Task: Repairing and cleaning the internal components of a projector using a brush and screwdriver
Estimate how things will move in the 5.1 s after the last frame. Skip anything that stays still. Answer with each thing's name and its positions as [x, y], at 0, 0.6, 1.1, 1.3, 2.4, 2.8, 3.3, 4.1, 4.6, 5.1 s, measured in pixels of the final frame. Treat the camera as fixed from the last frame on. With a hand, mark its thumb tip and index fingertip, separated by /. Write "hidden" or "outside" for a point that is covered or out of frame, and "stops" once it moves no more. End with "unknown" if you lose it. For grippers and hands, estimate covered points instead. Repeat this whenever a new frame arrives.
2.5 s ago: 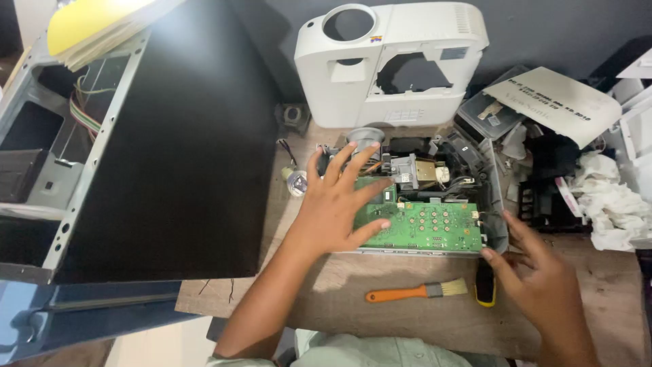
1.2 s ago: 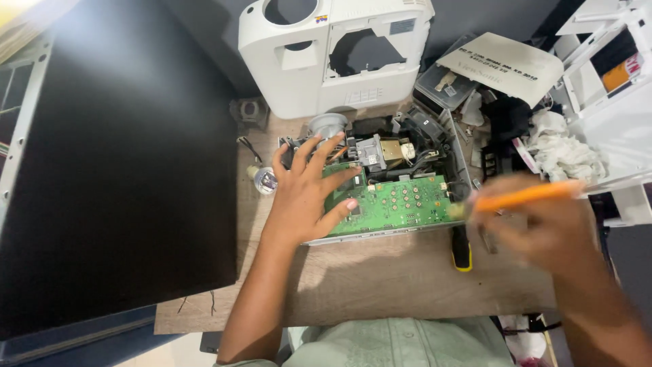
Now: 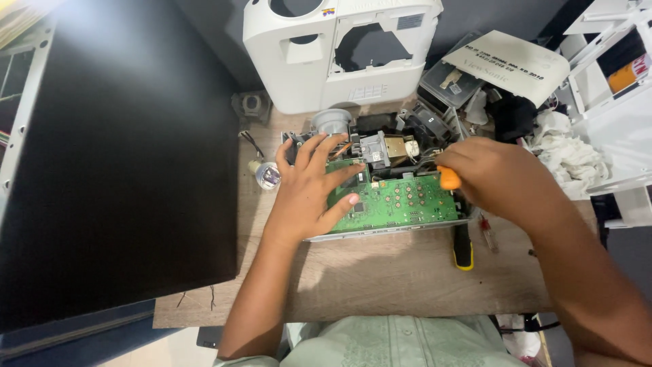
orange-handled paintbrush: [446, 176] [458, 160] [454, 89] [419, 93] [406, 120] [411, 111] [411, 127] [450, 95] [437, 124] [467, 96]
right hand: [468, 178]/[440, 164] [449, 169]/[437, 163] [455, 115]/[455, 106] [418, 114]/[420, 109] [426, 135]/[427, 131] [414, 118]/[410, 109] [417, 121]/[407, 117] [438, 101]/[427, 97] [451, 146]/[445, 145] [452, 118]/[449, 105]

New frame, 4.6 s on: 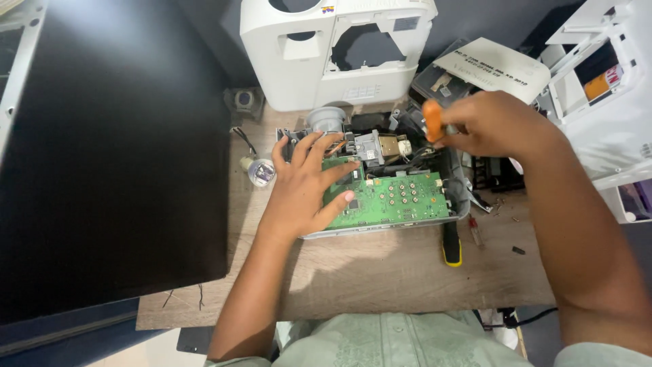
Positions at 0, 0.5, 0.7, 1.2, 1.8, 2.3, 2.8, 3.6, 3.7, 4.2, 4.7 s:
orange-handled paintbrush: [433, 124] [458, 99] [462, 82] [422, 93] [444, 73] [447, 94] [500, 105] [532, 91] [533, 94] [462, 101] [446, 115]
left hand: [353, 193]/[356, 166] [359, 196]/[363, 170] [356, 196]/[362, 170] [342, 191]/[360, 173] [338, 208]/[358, 171] stops
right hand: [443, 148]/[438, 146] [446, 120]/[442, 108] [466, 103]/[464, 93] [421, 114]/[427, 107] [442, 104]/[452, 94] [447, 120]/[450, 110] [462, 127]/[473, 119] [492, 100]/[502, 95] [493, 102]/[503, 101] [455, 124]/[463, 116] [449, 121]/[450, 115]

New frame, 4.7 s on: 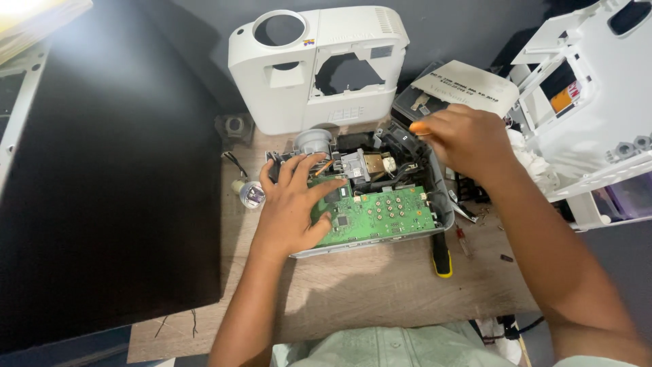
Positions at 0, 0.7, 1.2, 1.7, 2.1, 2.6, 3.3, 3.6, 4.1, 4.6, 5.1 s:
orange-handled paintbrush: [420, 129] [425, 119] [488, 101] [489, 111] [488, 110] [475, 116] [475, 113] [479, 109] [450, 120] [497, 125] [447, 156]
right hand: [424, 135]/[424, 129] [429, 136]/[431, 130] [447, 120]/[462, 116] [458, 124]/[465, 120] [461, 120]/[466, 119] [445, 138]/[453, 132] [439, 133]/[455, 129] [442, 134]/[451, 127] [436, 156]/[441, 152] [458, 145]/[466, 130] [436, 177]/[443, 172]

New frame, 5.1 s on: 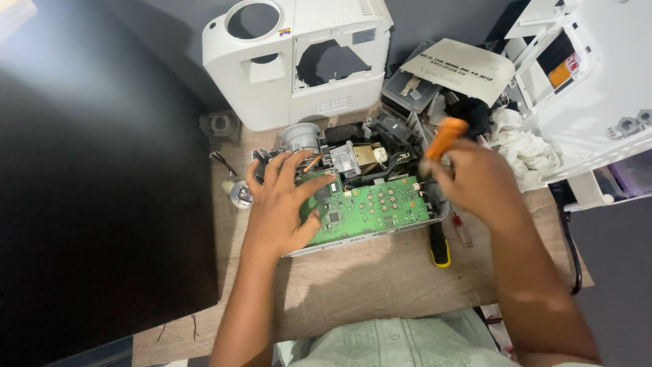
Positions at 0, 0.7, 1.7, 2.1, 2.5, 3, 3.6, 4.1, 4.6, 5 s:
orange-handled paintbrush: [440, 145] [427, 149] [385, 167] [373, 138] [375, 129] [373, 120] [399, 151] [419, 169] [418, 189] [405, 202]
right hand: [430, 168]/[437, 162] [432, 170]/[420, 162] [388, 177]/[386, 173] [371, 170]/[381, 157] [373, 162]/[382, 150] [371, 155]/[377, 145] [385, 179]/[379, 158] [397, 181]/[393, 168] [384, 191]/[378, 191] [380, 187]/[373, 189]

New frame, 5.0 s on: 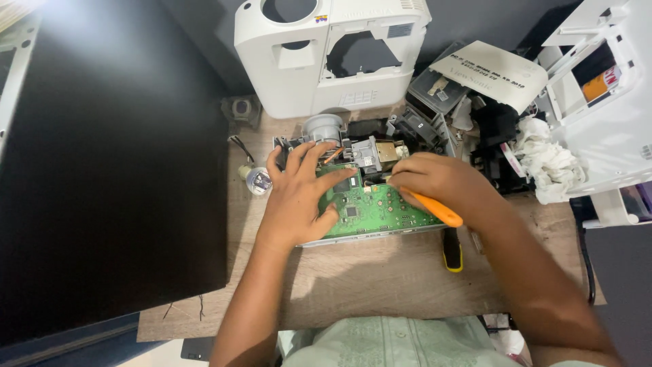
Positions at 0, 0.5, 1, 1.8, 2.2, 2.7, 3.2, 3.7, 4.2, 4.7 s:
orange-handled paintbrush: [426, 203] [425, 205] [430, 202] [452, 202] [488, 311] [472, 317] [470, 317] [537, 273] [418, 128] [392, 134]
right hand: [402, 186]/[394, 187] [409, 189]/[402, 188] [409, 187]/[398, 186] [415, 201]/[418, 194] [523, 336]/[513, 325] [500, 335]/[477, 339] [492, 336]/[487, 349] [542, 262]/[516, 246] [394, 143]/[389, 129] [385, 143]/[379, 138]

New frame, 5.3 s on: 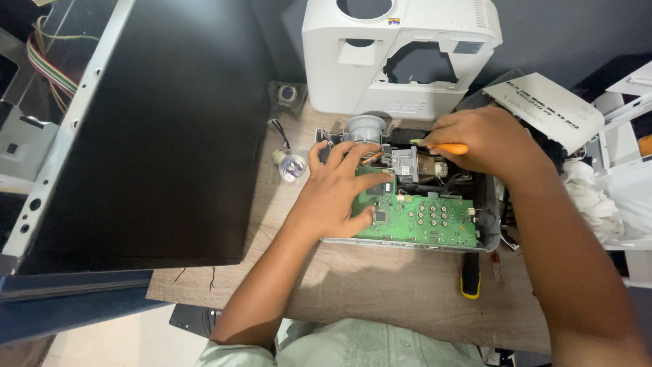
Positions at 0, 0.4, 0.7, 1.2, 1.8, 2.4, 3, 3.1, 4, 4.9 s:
orange-handled paintbrush: [439, 146] [440, 143] [445, 147] [422, 168] [389, 174] [376, 154] [379, 134] [382, 133] [376, 141] [410, 210]
left hand: [371, 212]/[390, 178] [346, 203]/[381, 173] [285, 169]/[288, 175] [288, 167]/[289, 175] [276, 157]/[301, 172] [298, 160]/[275, 117] [308, 160]/[329, 175] [306, 158]/[328, 174] [303, 158]/[305, 156] [308, 163]/[310, 180]
right hand: [435, 152]/[427, 148] [425, 146]/[421, 139] [423, 151]/[422, 139] [401, 173]/[400, 164] [375, 177]/[370, 173] [361, 165]/[357, 159] [365, 151]/[389, 154] [369, 148]/[373, 144] [368, 148]/[374, 149] [394, 223]/[386, 211]

